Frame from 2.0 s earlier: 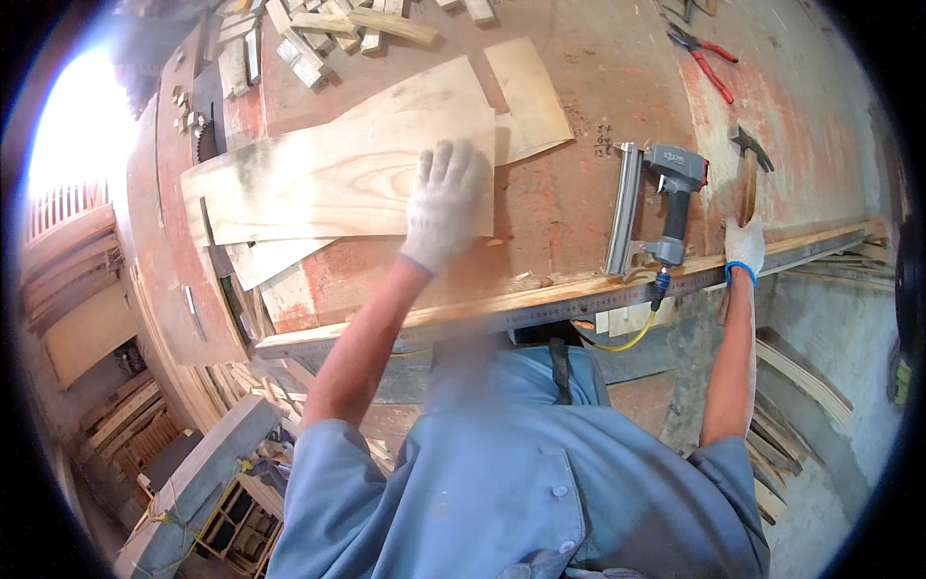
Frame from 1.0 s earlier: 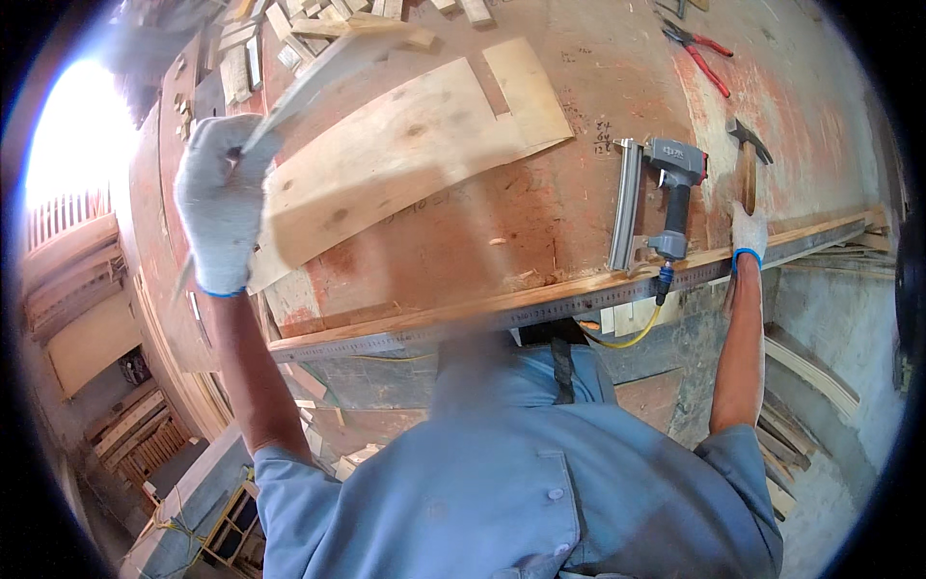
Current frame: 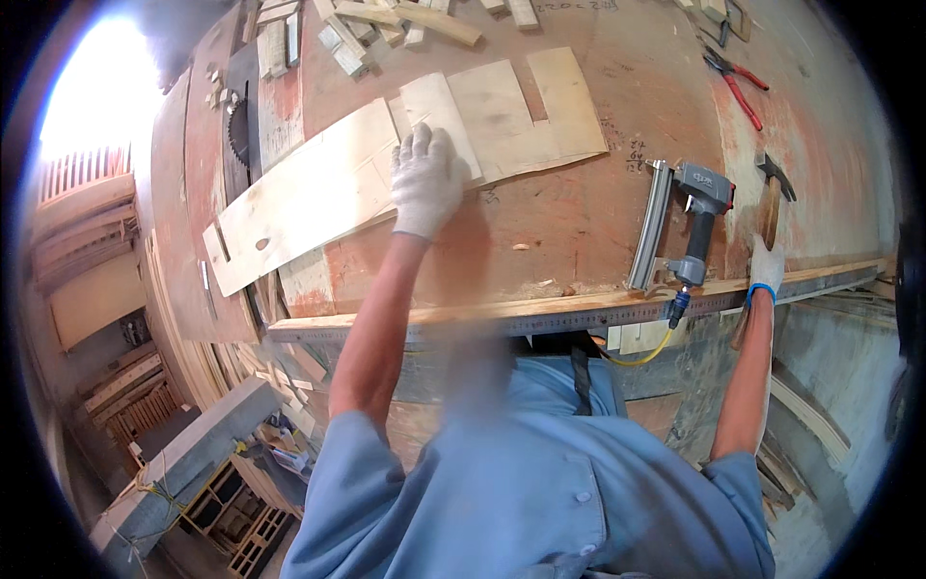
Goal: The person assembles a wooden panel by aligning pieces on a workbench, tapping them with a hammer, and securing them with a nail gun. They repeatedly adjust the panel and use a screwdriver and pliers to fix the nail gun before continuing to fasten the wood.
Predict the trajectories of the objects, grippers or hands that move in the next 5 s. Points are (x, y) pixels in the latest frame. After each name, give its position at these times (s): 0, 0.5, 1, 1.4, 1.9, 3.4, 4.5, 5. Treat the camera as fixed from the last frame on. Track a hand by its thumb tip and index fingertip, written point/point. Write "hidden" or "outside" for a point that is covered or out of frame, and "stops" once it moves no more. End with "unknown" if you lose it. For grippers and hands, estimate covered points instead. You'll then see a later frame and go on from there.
notched plywood panel with oval knot: (330, 181) (334, 180) (327, 186) (327, 186) (333, 185) (341, 187) (404, 166) (415, 163)
notched plywood panel with dark spots and stained back: (492, 123) (492, 123) (492, 123) (492, 123) (492, 123) (492, 123) (492, 123) (462, 130)
wooden-handled claw hammer: (768, 224) (773, 229) (622, 170) (599, 155) (739, 141) (667, 101) stops
left hand: (455, 161)/(436, 130) (478, 176)/(472, 148) (426, 146)/(415, 128) (429, 146)/(418, 127) (441, 146)/(426, 125) (219, 293)/(227, 296) (250, 229)/(257, 229) (262, 228)/(267, 232)
right hand: (757, 233)/(764, 241) (760, 242)/(766, 248) (663, 175)/(661, 160) (638, 160)/(637, 154) (734, 168)/(746, 160) (498, 122)/(516, 129) (581, 134)/(596, 131) (610, 121)/(615, 123)

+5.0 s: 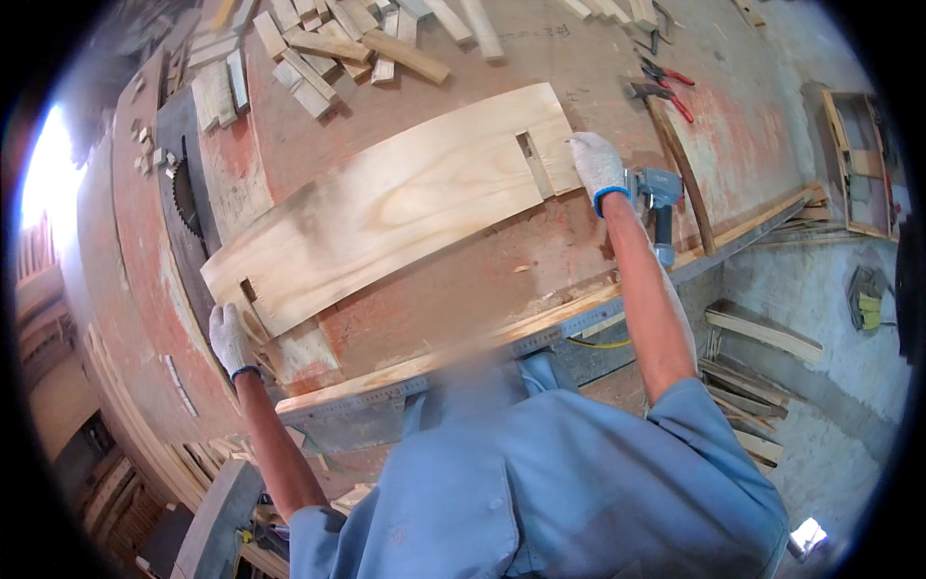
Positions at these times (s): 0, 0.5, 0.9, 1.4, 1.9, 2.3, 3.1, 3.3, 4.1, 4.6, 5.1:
notched plywood panel with oval knot: (391, 206) (387, 195) hidden hidden hidden hidden (389, 153) stops
notched plywood panel with dark spots and stained back: (452, 174) (426, 187) (407, 197) (409, 205) (411, 202) (411, 201) (420, 204) (441, 226) (411, 198) (415, 197) (467, 184)
left hand: (227, 305)/(232, 309) (194, 304)/(201, 289) (164, 351)/(175, 326) (218, 311)/(216, 303) (217, 314)/(215, 305) (224, 315)/(219, 306) (207, 319)/(207, 311) (161, 338)/(175, 329) (215, 312)/(214, 304) (226, 316)/(220, 309) (226, 317)/(224, 307)
right hand: (572, 139)/(571, 139) (588, 104)/(581, 122) (655, 115)/(626, 121) (587, 146)/(582, 150) (606, 145)/(589, 150) (597, 150)/(585, 154) (607, 144)/(595, 153) (657, 144)/(636, 158) (588, 154)/(583, 152) (586, 166)/(582, 167) (661, 196)/(649, 178)

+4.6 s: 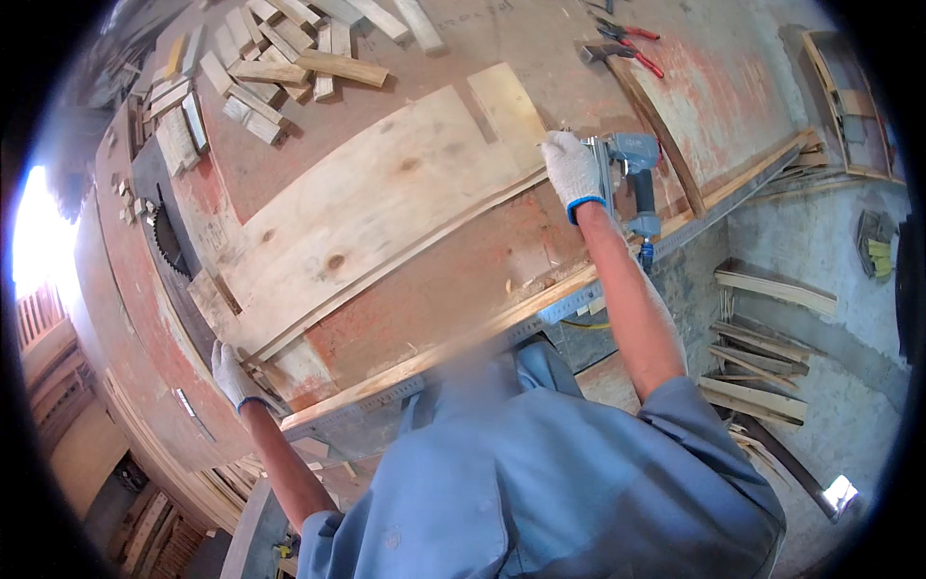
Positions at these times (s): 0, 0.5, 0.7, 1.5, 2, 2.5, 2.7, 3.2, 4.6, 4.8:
notched plywood panel with oval knot: (398, 256) (398, 256) (398, 256) (398, 256) (398, 256) (398, 256) (398, 256) (398, 256) (380, 257) (372, 249)
notched plywood panel with dark spots and stained back: (376, 206) (410, 189) (420, 189) (402, 201) (396, 212) (378, 232) (383, 259) (407, 336) (405, 315) (393, 318)
left hand: (225, 346)/(219, 339) (225, 347)/(223, 337) (223, 349)/(221, 338) (230, 346)/(225, 334) (231, 347)/(231, 336) (216, 352)/(216, 343) (219, 377)/(227, 376) (253, 422)/(262, 429) (240, 378)/(244, 376) (242, 372)/(247, 369)
right hand: (550, 142)/(548, 144) (623, 162)/(609, 145) (653, 191)/(635, 159) (607, 155)/(592, 147) (573, 155)/(566, 153) (577, 149)/(579, 165) (588, 173)/(590, 184) (601, 224)/(603, 232) (549, 225)/(562, 217) (533, 212)/(550, 205)

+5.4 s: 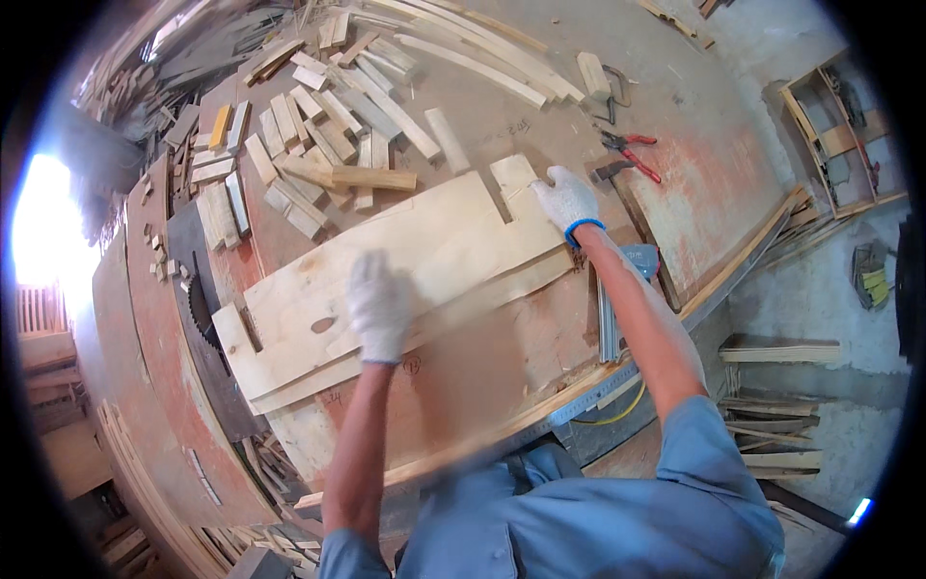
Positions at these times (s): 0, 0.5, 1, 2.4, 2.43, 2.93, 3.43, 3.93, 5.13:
notched plywood panel with oval knot: (398, 272) (399, 268) (399, 268) (399, 268) (399, 268) (399, 268) (399, 268) (390, 268) (418, 324)
long curved wooden strip: (503, 41) (486, 29) (503, 37) (427, 356) (427, 355) (434, 369) (424, 353) (424, 353) hidden
left hand: (393, 279)/(377, 257) (430, 271)/(410, 243) (427, 272)/(409, 244) (372, 396)/(384, 394) (377, 395)/(383, 394) (393, 405)/(387, 390) (310, 395)/(296, 385) (249, 381)/(232, 374) (268, 441)/(251, 432)
right hand: (535, 184)/(553, 177) (561, 101)/(571, 98) (572, 108)/(577, 107) (575, 298)/(566, 273) (574, 298)/(567, 272) (568, 294)/(572, 281) (565, 262)/(572, 248) (558, 227)/(561, 217) (580, 285)/(576, 271)

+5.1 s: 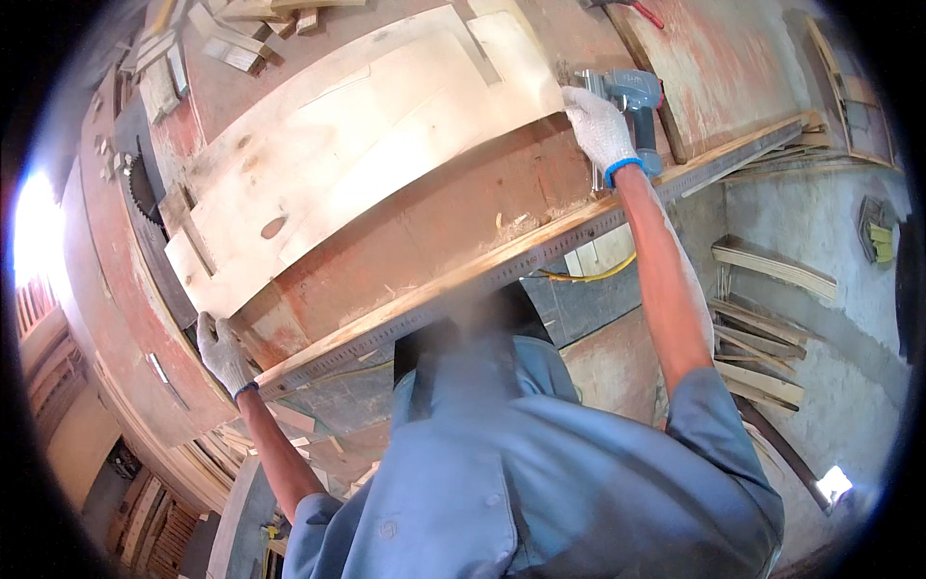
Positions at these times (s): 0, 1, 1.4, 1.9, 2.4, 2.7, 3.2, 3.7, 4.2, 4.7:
notched plywood panel with oval knot: (369, 145) (325, 177) (342, 162) (349, 160) (319, 182) (326, 179) (359, 155) (413, 119) (409, 115) (375, 136)
left hand: (220, 321)/(203, 315) (219, 313)/(204, 301) (213, 317)/(196, 303) (214, 317)/(197, 305) (220, 317)/(208, 308) (220, 321)/(207, 312) (440, 169)/(444, 129) (453, 162)/(464, 130) stops
right hand: (569, 108)/(564, 94) (582, 91)/(579, 75) (566, 109)/(560, 89) (566, 111)/(564, 88) (580, 108)/(577, 83) (575, 106)/(572, 84) (563, 120)/(561, 98) (610, 148)/(629, 126) (634, 115)/(625, 118) (631, 136)/(628, 123)

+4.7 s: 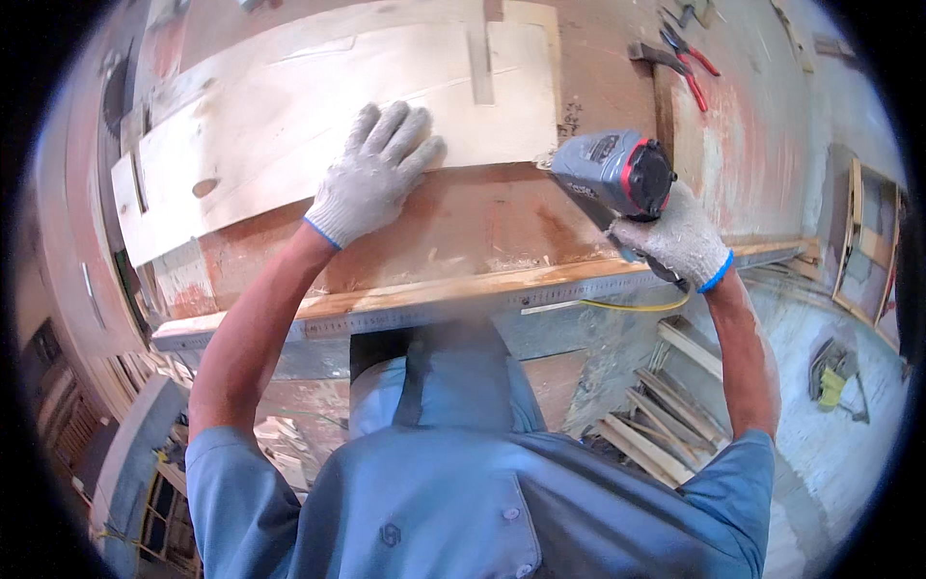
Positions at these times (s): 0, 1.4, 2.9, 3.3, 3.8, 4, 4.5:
gray pneumatic nail gun: (615, 188) (618, 246) (570, 296) (555, 303) (535, 298) (538, 274) (511, 290)
left hand: (407, 175)/(433, 141) (417, 172)/(438, 128) (488, 422)/(490, 358) (487, 419)/(491, 363) (464, 391)/(459, 338) (453, 356)/(444, 319) (422, 325)/(416, 289)
right hand: (614, 223)/(619, 205) (639, 251)/(615, 238) (597, 328)/(554, 283) (580, 333)/(536, 291) (570, 317)/(527, 281) (580, 282)/(538, 255) (544, 297)/(504, 276)

